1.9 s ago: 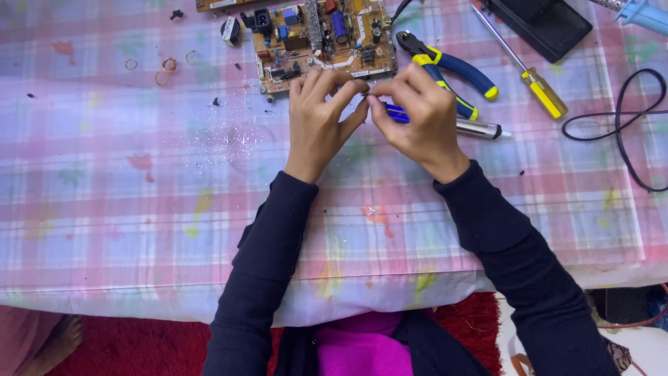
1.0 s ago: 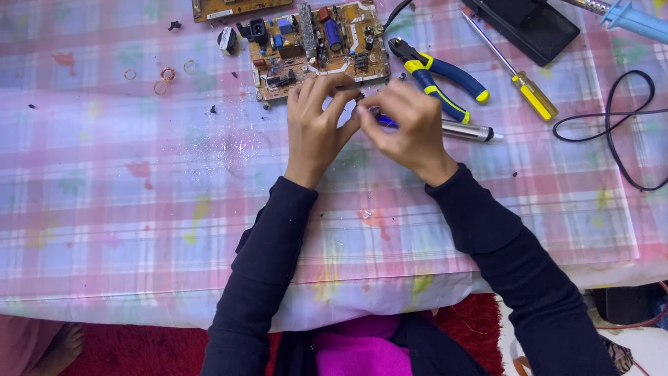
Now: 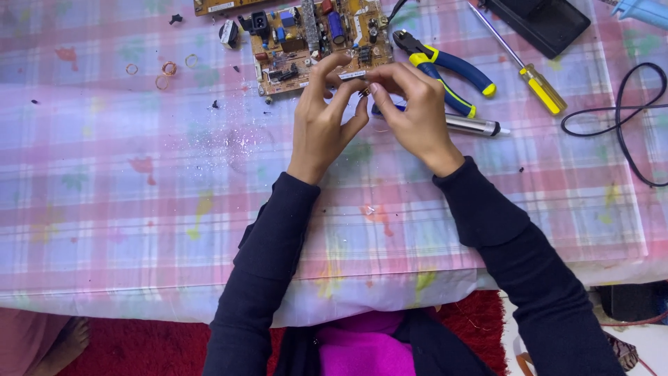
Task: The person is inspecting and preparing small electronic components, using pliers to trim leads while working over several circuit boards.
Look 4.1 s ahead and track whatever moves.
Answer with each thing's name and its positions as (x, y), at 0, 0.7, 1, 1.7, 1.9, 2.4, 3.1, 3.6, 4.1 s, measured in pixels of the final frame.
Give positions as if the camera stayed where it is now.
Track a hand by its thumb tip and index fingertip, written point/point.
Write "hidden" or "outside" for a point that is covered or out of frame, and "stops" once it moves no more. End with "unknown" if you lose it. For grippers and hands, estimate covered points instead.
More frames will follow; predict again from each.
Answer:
right hand: (375, 83)/(369, 76) (377, 83)/(371, 83) (370, 89)/(366, 91) (373, 80)/(364, 88) (381, 78)/(371, 85) (378, 73)/(370, 85) (393, 69)/(383, 81) (394, 81)/(377, 45) (372, 81)/(371, 81)

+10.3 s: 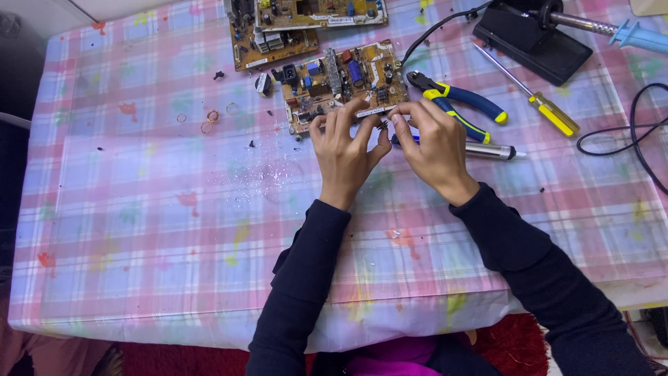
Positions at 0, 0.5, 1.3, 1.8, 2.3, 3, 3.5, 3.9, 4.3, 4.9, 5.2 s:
left hand: (380, 124)/(375, 123) (384, 125)/(385, 119) (377, 123)/(378, 120) (381, 121)/(381, 111) (380, 121)/(381, 116) (386, 126)/(385, 108) (380, 122)/(377, 114) (384, 125)/(393, 123) (385, 123)/(390, 119) stops

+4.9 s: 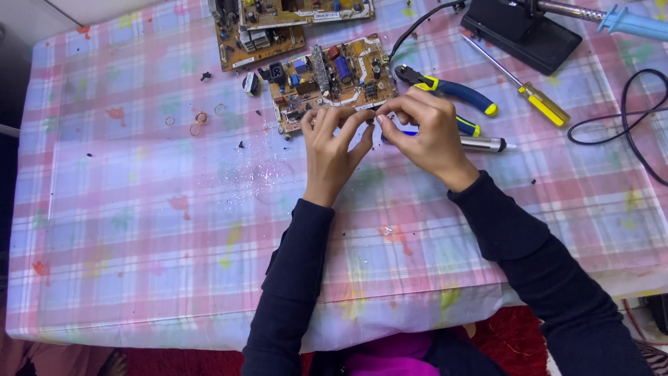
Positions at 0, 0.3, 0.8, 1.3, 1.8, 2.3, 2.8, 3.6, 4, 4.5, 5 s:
small copper-wound coil component: (371, 121) (372, 119) (363, 120) (364, 120) (373, 118) (368, 122) (364, 119) (322, 107) (333, 113) (363, 121) (376, 116)
left hand: (367, 121)/(372, 111) (373, 122)/(374, 112) (353, 119)/(360, 119) (355, 120)/(359, 116) (368, 123)/(373, 117) (357, 122)/(366, 117) (358, 124)/(358, 117) (320, 112)/(316, 106) (330, 117)/(326, 110) (358, 126)/(356, 118) (381, 124)/(371, 102)
right hand: (381, 113)/(381, 113) (378, 117)/(377, 115) (377, 113)/(377, 114) (369, 120)/(364, 111) (379, 119)/(377, 118) (373, 126)/(371, 122) (385, 110)/(385, 109) (424, 78)/(424, 77) (475, 65)/(474, 30) (381, 111)/(380, 109) (386, 107)/(384, 108)

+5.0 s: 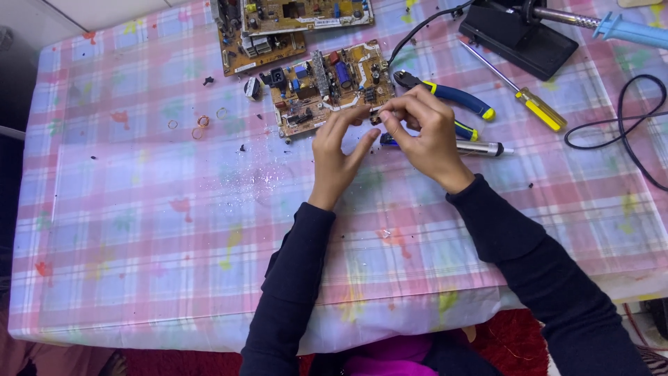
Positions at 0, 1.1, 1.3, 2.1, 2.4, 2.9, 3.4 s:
small copper-wound coil component: (375, 119) (363, 137) (367, 123) (367, 130) (392, 107) (377, 129) (368, 130)
left hand: (380, 127)/(370, 105) (369, 135)/(367, 129) (370, 126)/(369, 117) (368, 133)/(367, 126) (390, 137)/(374, 115) (384, 134)/(380, 125) (375, 129)/(371, 124)
right hand: (384, 110)/(383, 111) (364, 137)/(363, 135) (382, 112)/(381, 112) (371, 124)/(370, 124) (399, 95)/(397, 97) (384, 110)/(383, 112) (385, 113)/(385, 113)

